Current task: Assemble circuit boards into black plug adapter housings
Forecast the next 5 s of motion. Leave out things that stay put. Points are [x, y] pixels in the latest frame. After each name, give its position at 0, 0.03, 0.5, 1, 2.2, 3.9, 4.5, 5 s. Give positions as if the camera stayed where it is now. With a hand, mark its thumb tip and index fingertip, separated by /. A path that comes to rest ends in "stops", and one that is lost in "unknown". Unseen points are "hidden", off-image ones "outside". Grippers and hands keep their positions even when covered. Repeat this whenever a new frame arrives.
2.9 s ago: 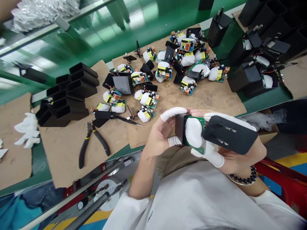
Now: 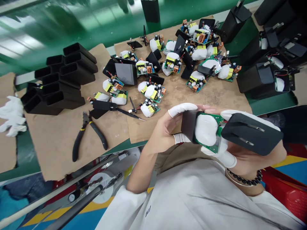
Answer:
black adapter housing: [189, 126] [189, 126] [189, 128] [189, 126] [188, 117] hidden [195, 116] [194, 117]
left hand: [194, 146]/[192, 108] [194, 146]/[192, 108] [195, 147]/[193, 111] [196, 145]/[192, 109] [187, 124]/[187, 104] [177, 132]/[169, 116] [193, 112]/[194, 100] [194, 113]/[197, 104]

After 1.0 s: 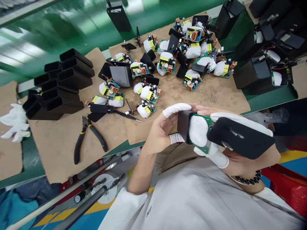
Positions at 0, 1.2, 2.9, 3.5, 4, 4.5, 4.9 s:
black adapter housing: [184, 126] [184, 116] hidden [191, 115] stops
circuit board with black plug cap: hidden [194, 114] hidden [192, 110] [190, 112] [193, 109] [196, 107]
left hand: [191, 144]/[187, 108] [184, 123]/[182, 103] [174, 132]/[165, 116] [188, 112]/[189, 99] [189, 112]/[192, 103] [163, 122]/[157, 109] [197, 125]/[184, 100]

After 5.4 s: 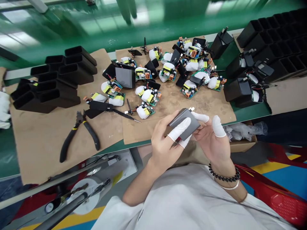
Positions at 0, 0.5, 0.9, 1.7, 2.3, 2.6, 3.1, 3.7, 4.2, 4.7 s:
black adapter housing: [185, 124] [179, 122] [174, 123] [178, 125] [179, 127] [174, 121] [170, 123] [175, 124] [163, 114] [171, 109]
circuit board with black plug cap: [192, 117] [189, 117] [187, 121] [182, 121] [191, 124] [181, 112] [173, 111] [180, 116] [165, 104] [164, 96]
left hand: [185, 132]/[191, 122] [186, 134]/[192, 124] [180, 138]/[182, 127] [170, 129]/[173, 126] [186, 143]/[178, 139] [190, 129]/[158, 102] [182, 124]/[156, 110] [183, 128]/[171, 111] [153, 104]/[172, 110] [184, 111]/[174, 97]
right hand: [212, 115]/[189, 117] [213, 121]/[191, 117] [206, 130]/[191, 123] [224, 124]/[217, 111] [231, 114]/[223, 110] [223, 113]/[218, 109] [213, 112]/[210, 101] [187, 87]/[221, 53] [214, 99]/[228, 77] [212, 99]/[222, 82]

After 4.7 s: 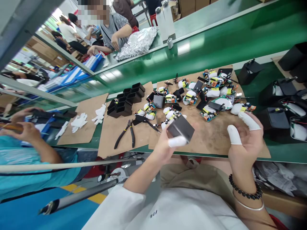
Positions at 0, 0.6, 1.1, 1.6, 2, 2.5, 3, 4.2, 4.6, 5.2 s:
black adapter housing: [181, 130] [194, 143] [191, 172] [144, 133] [97, 94] stops
circuit board with black plug cap: [177, 120] [201, 143] [188, 161] [143, 128] [94, 91] stops
black adapter housing: [124, 111] [124, 111] [124, 111] [124, 111] [124, 111] [124, 111] [124, 111] [124, 111] [118, 115] [187, 138]
left hand: [186, 134]/[187, 120] [205, 158]/[201, 134] [167, 217]/[205, 176] unknown
right hand: [228, 126]/[240, 112] [207, 112]/[207, 95] [214, 157]/[184, 122] [216, 144]/[215, 142] [256, 149]/[293, 166] [228, 169]/[266, 166] [182, 189]/[197, 137] [182, 152]/[186, 140] unknown

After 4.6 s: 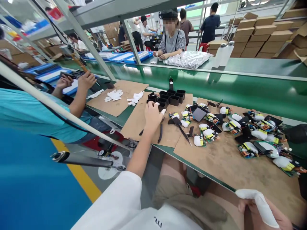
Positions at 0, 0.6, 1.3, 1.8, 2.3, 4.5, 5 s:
black adapter housing: [156, 107] [219, 163] [216, 164] [217, 166] [239, 187] [240, 194] [238, 190]
circuit board with black plug cap: [210, 134] [210, 134] [218, 137] [261, 158] [299, 212] hidden [242, 192]
left hand: [164, 110]/[163, 106] [208, 162]/[217, 169] [222, 176]/[213, 149] [219, 177]/[222, 156] [243, 207]/[250, 175] [254, 222]/[262, 184] [246, 217]/[245, 176]

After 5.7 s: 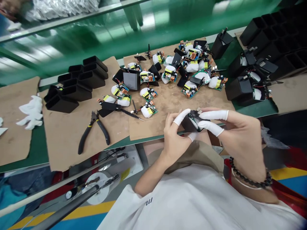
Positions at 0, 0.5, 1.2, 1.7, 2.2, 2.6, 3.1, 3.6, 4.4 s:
circuit board with black plug cap: [196, 120] [198, 121] [197, 123] [190, 120] [190, 114] [189, 118] [190, 120] [190, 118] hidden
left hand: [195, 128]/[190, 110] [195, 128]/[191, 113] [191, 130]/[192, 114] [184, 129]/[184, 111] [156, 129]/[150, 116] [186, 121]/[187, 102] [185, 117]/[190, 114] [181, 120]/[186, 106] [193, 131]/[178, 113]
right hand: [201, 121]/[199, 117] [200, 125]/[202, 125] [201, 123]/[204, 121] [185, 129]/[188, 119] [188, 126]/[185, 119] [187, 126]/[185, 120] [187, 127]/[184, 119] [191, 128]/[188, 123] [195, 120]/[179, 128]

